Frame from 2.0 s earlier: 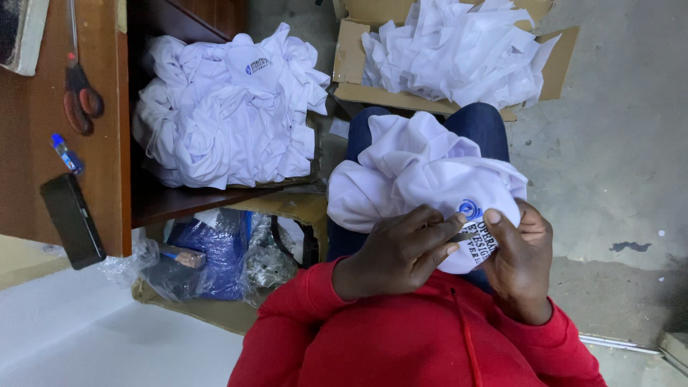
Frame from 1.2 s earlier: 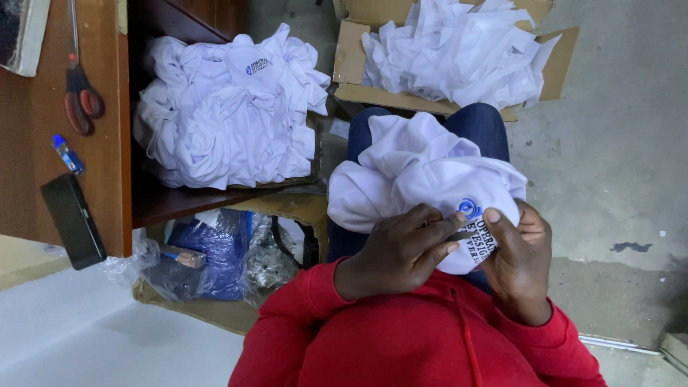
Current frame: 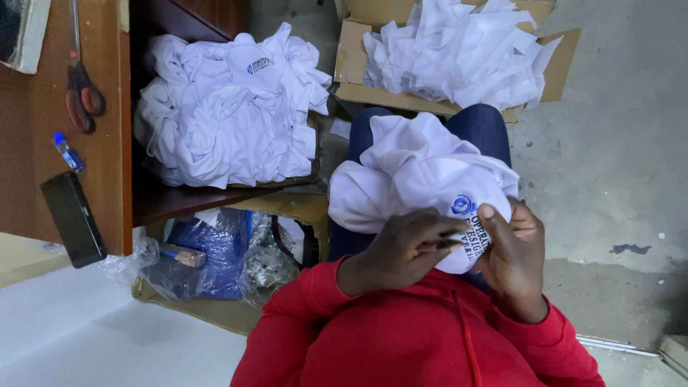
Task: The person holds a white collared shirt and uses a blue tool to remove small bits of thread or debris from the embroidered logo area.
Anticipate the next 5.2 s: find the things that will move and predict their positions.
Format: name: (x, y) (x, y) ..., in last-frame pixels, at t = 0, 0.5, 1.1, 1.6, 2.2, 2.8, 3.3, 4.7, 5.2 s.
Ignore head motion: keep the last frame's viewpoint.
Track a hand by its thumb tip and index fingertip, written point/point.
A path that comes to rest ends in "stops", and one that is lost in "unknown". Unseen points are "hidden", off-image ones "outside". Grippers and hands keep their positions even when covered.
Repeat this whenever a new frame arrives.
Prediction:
white shirt with embroidered logo: (430, 182) (436, 182) (445, 177) (448, 176) (445, 178) (440, 180) (448, 178) stops
small thread snips: (448, 239) (431, 204) (459, 237) (462, 234) (462, 234) (455, 234) (463, 244) (457, 242) (457, 240)
left hand: (459, 250)/(471, 224) (435, 208)/(449, 174) (461, 249)/(473, 210) (459, 244)/(471, 211) (459, 243)/(472, 212) (454, 242)/(467, 220) (465, 252)/(476, 222) (456, 244)/(470, 229) (457, 243)/(469, 228)
right hand: (481, 205)/(485, 213) (508, 198)/(492, 199) (516, 200)/(495, 205) (515, 201)/(500, 208) (509, 203)/(495, 210) (502, 203)/(490, 213) (512, 202)/(500, 216) (506, 204)/(494, 220) (507, 205)/(495, 222)

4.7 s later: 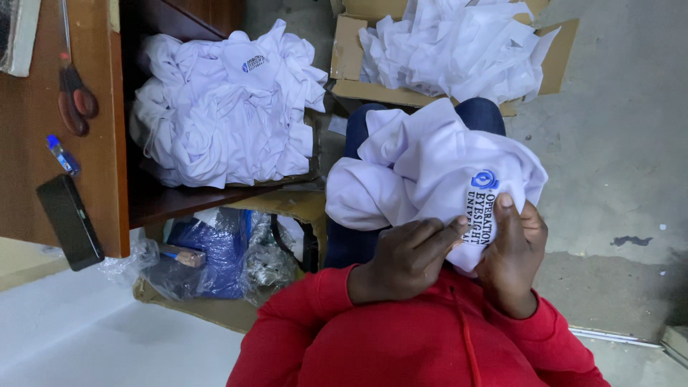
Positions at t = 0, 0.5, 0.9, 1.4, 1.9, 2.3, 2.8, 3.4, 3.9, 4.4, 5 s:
right hand: (506, 199)/(493, 216) (506, 200)/(495, 217) (508, 199)/(498, 216) (511, 203)/(500, 221) (509, 194)/(494, 201) (510, 203)/(494, 211) stops

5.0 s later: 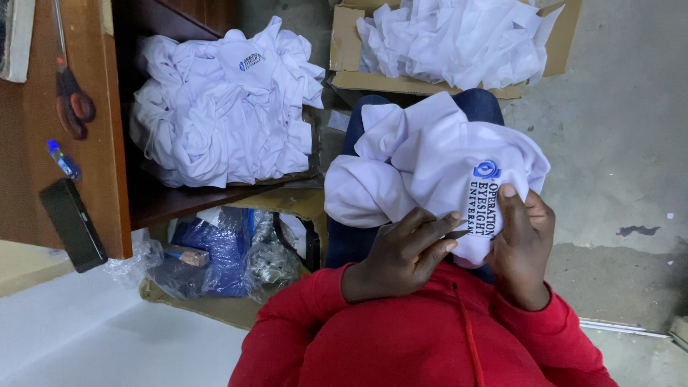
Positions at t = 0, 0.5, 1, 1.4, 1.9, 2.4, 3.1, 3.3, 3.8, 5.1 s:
left hand: (453, 243)/(462, 217) (450, 239)/(458, 218) (455, 242)/(466, 223) (458, 245)/(467, 222) (455, 244)/(465, 233) (453, 242)/(466, 226) (455, 249)/(462, 224) (457, 252)/(466, 231) (455, 249)/(460, 234) (459, 251)/(467, 230)

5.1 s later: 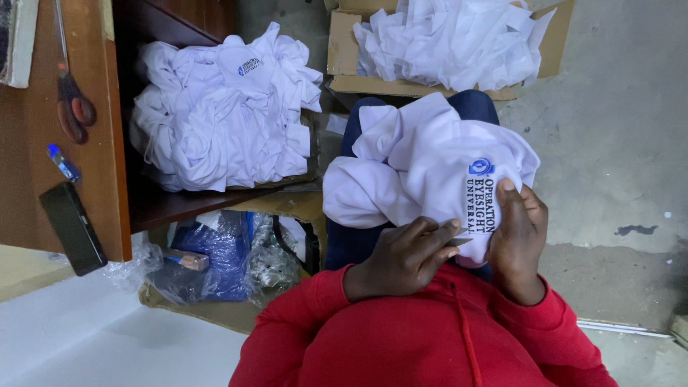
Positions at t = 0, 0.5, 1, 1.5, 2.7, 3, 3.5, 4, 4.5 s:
white shirt with embroidered logo: (435, 167) (434, 166) (433, 167) (428, 170) (426, 169) (423, 170) stops
left hand: (455, 248)/(463, 226) (451, 241)/(461, 228) (453, 239)/(455, 212) (397, 193)/(398, 153) (443, 243)/(456, 228) (447, 246)/(462, 225) stops
right hand: (505, 182)/(492, 194) (504, 180)/(491, 193) (499, 182)/(485, 193) (492, 187)/(477, 196) (488, 181)/(480, 200) (481, 182)/(477, 200) (482, 182)/(477, 204) (481, 183)/(479, 206) (479, 184)/(473, 203)

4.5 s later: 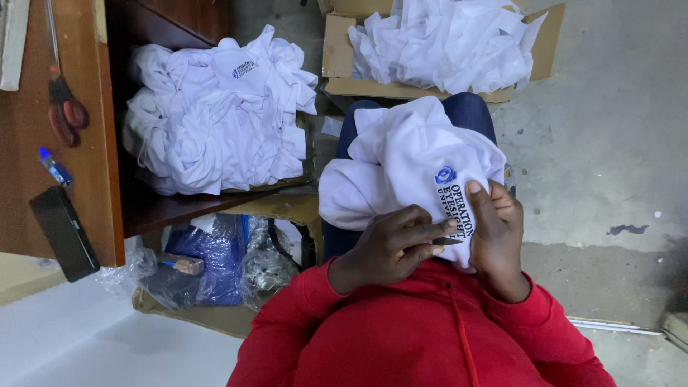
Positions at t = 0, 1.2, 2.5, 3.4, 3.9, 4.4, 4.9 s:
small thread snips: (442, 241) (450, 237) (449, 235) (448, 233) (448, 233) (447, 231) (435, 212)
left hand: (441, 247)/(455, 225) (449, 247)/(458, 223) (450, 239)/(457, 228) (449, 243)/(456, 218) (448, 242)/(456, 218) (445, 239)/(458, 223) (438, 219)/(445, 193)
right hand: (476, 183)/(470, 202) (492, 183)/(481, 197) (488, 179)/(474, 188) (486, 185)/(472, 197) (487, 183)/(475, 202) (488, 187)/(474, 200) (455, 213)/(451, 201)

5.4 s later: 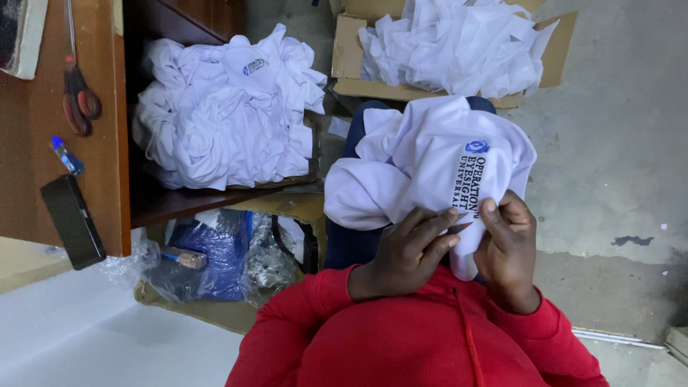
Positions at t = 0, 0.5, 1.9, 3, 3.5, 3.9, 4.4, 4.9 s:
white shirt with embroidered logo: (436, 168) (434, 166) (433, 168) (421, 174) (423, 175) (435, 182) (413, 153) (410, 166)
small thread snips: (454, 228) (455, 227) (429, 229) (440, 279) hidden hidden hidden hidden
left hand: (456, 238)/(461, 213) (456, 237)/(460, 214) (447, 247)/(442, 208) (454, 260)/(473, 255) (414, 171)/(421, 148) (363, 164)/(369, 136) (346, 156)/(356, 162) (280, 111)/(269, 95)
right hand: (489, 202)/(481, 202) (483, 205)/(476, 204) (498, 199)/(490, 203) (488, 218)/(471, 207) (479, 217)/(462, 207) (526, 195)/(542, 208) (405, 208)/(414, 169) (423, 174)/(419, 175)

